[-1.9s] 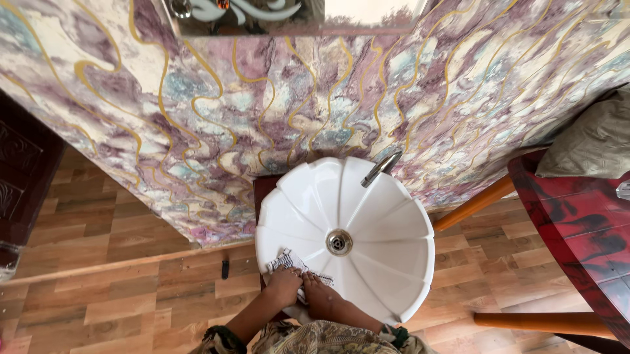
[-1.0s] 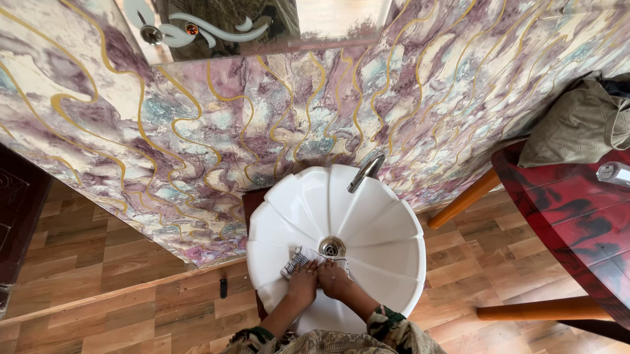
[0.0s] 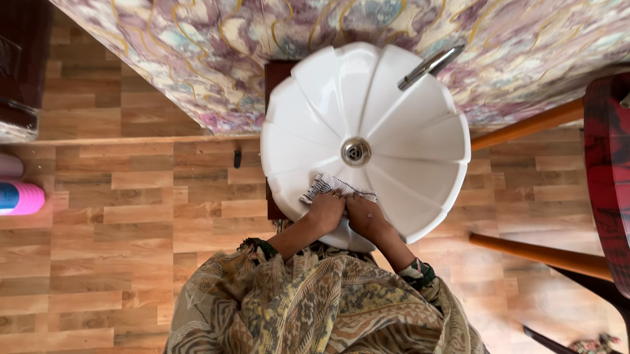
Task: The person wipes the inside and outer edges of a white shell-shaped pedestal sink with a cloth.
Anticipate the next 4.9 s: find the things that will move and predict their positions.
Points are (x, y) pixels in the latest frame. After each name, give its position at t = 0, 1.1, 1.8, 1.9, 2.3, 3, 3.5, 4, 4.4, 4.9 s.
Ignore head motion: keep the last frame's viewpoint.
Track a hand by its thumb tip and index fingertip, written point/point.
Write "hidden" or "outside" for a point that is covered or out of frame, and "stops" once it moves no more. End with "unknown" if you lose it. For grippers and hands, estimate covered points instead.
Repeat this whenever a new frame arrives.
white cloth with dark stripes: (335, 191) (344, 212) (359, 198) (361, 198) (364, 196) (380, 198) (378, 178) (388, 155) (399, 168) (393, 125)
left hand: (335, 215)/(339, 201) (341, 233)/(345, 227) (354, 215)/(364, 199) (355, 221)/(355, 217) (353, 213)/(351, 210) (366, 214)/(369, 208) (375, 196)/(380, 180) (384, 170)/(391, 154) (393, 190)/(402, 174) (392, 144)/(400, 126)
right hand: (350, 215)/(348, 205) (359, 234)/(358, 234) (365, 216)/(369, 212) (363, 217)/(366, 218) (372, 211)/(373, 206) (376, 210)/(378, 214) (391, 194)/(389, 178) (402, 172)/(400, 157) (407, 187)/(410, 171) (404, 150)/(411, 128)

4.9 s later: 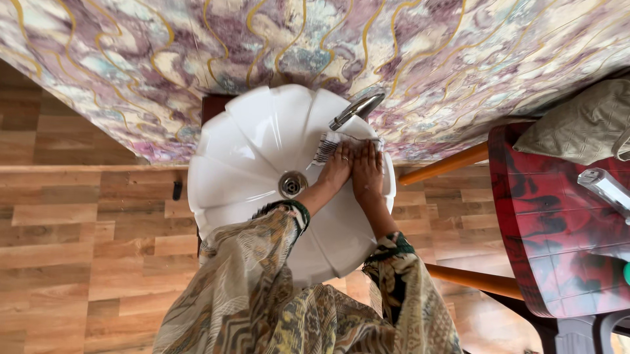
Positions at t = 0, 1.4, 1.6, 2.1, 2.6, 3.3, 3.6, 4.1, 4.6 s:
white cloth with dark stripes: (343, 147) (280, 142) (270, 158) (254, 203) (278, 212) (291, 222) (303, 252) (310, 260) (298, 239)
left hand: (345, 164)/(349, 146) (270, 170)/(285, 147) (277, 181)/(276, 163) (264, 224)/(262, 210) (280, 249)/(275, 235) (285, 244)/(289, 240) (292, 284)/(299, 273) (293, 285)/(302, 276) (280, 260)/(288, 256)
right hand: (356, 170)/(359, 148) (286, 174)/(289, 146) (283, 185)/(278, 159) (274, 223)/(257, 204) (299, 237)/(284, 214) (298, 247)/(301, 220) (319, 279)/(316, 259) (323, 294)/(320, 276) (311, 262)/(298, 253)

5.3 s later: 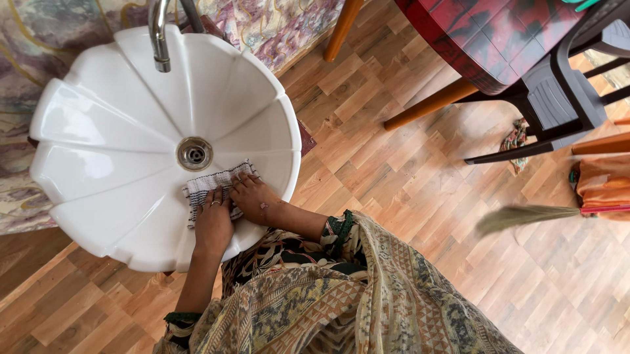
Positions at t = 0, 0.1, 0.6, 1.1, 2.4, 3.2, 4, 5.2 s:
white cloth with dark stripes: (219, 187) (219, 190) (233, 190) (238, 228) (215, 216) (214, 200) (198, 201) (218, 188)
left hand: (225, 213)/(228, 190) (224, 216)/(228, 193) (242, 216)/(241, 206) (235, 257)/(239, 247) (196, 245)/(221, 223) (193, 213)/(206, 210) (182, 203)/(204, 203) (192, 192)/(216, 186)
right hand: (240, 202)/(234, 187) (240, 205)/(233, 189) (267, 203)/(247, 188) (266, 252)/(251, 236) (232, 247)/(224, 231) (204, 226)/(207, 224) (212, 230)/(204, 220) (201, 204)/(216, 189)

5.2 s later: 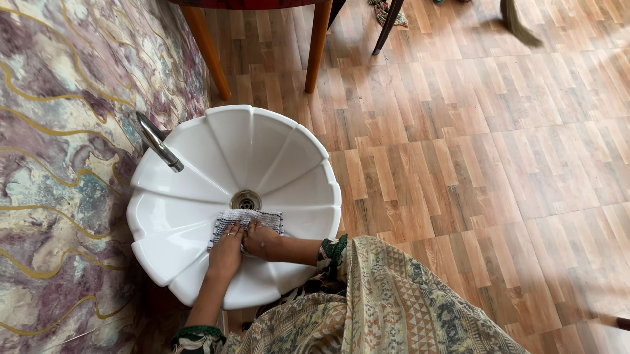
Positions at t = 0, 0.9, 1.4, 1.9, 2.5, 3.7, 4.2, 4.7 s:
white cloth with dark stripes: (245, 224) (248, 227) (222, 219) (200, 228) (208, 171) (233, 172) (279, 242) (260, 216)
left hand: (233, 243)/(242, 225) (236, 241)/(248, 234) (217, 237)/(221, 220) (194, 244)/(194, 223) (212, 197)/(200, 178) (229, 193)/(220, 172) (281, 273)/(272, 243) (260, 237)/(256, 219)
right hand: (247, 245)/(245, 228) (259, 254)/(257, 249) (230, 248)/(224, 227) (215, 258)/(201, 239) (219, 181)/(203, 176) (235, 185)/(234, 179) (289, 257)/(283, 246) (273, 239)/(265, 222)

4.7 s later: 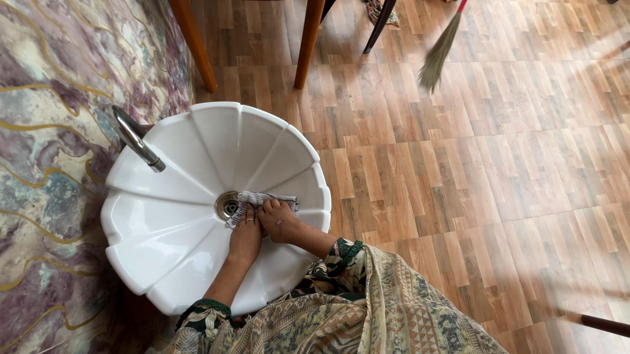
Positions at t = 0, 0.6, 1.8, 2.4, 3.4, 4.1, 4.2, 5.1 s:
white cloth with dark stripes: (260, 206) (251, 243) (248, 256) (235, 267) (226, 229) (272, 232) (279, 238) (289, 224)
left hand: (259, 227)/(256, 208) (244, 271)/(242, 260) (249, 282)/(249, 263) (228, 297)/(233, 277) (237, 252)/(226, 237) (268, 256)/(270, 243) (275, 265)/(278, 245) (279, 260)/(290, 239)
right hand: (273, 229)/(265, 212) (263, 251)/(250, 246) (274, 269)/(262, 257) (256, 284)/(246, 272) (248, 248)/(228, 232) (290, 247)/(285, 241) (303, 256)/(291, 244) (304, 245)/(296, 233)

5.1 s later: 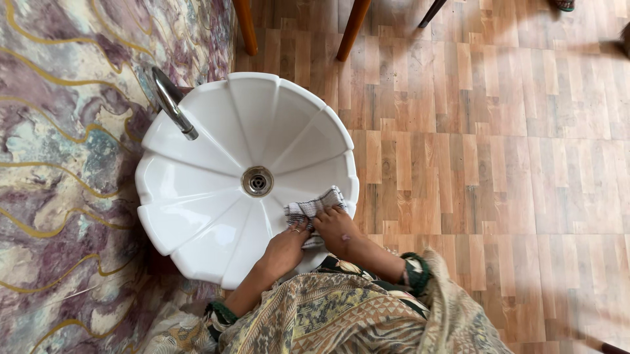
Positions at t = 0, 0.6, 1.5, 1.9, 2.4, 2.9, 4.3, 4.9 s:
white cloth with dark stripes: (314, 212) (279, 220) (285, 210) (282, 224) (278, 208) (261, 176) (314, 151) (276, 137)
left hand: (300, 246)/(313, 227) (259, 247)/(272, 234) (265, 230)/(277, 222) (277, 246)/(278, 244) (303, 223)/(285, 204) (290, 190)/(276, 169) (334, 138)/(315, 129) (298, 120)/(270, 116)
right hand: (326, 235)/(320, 222) (277, 260)/(277, 228) (279, 234)/(284, 219) (290, 250)/(287, 231) (366, 224)/(357, 203) (298, 208)/(290, 190) (309, 125)/(285, 121) (303, 124)/(285, 127)

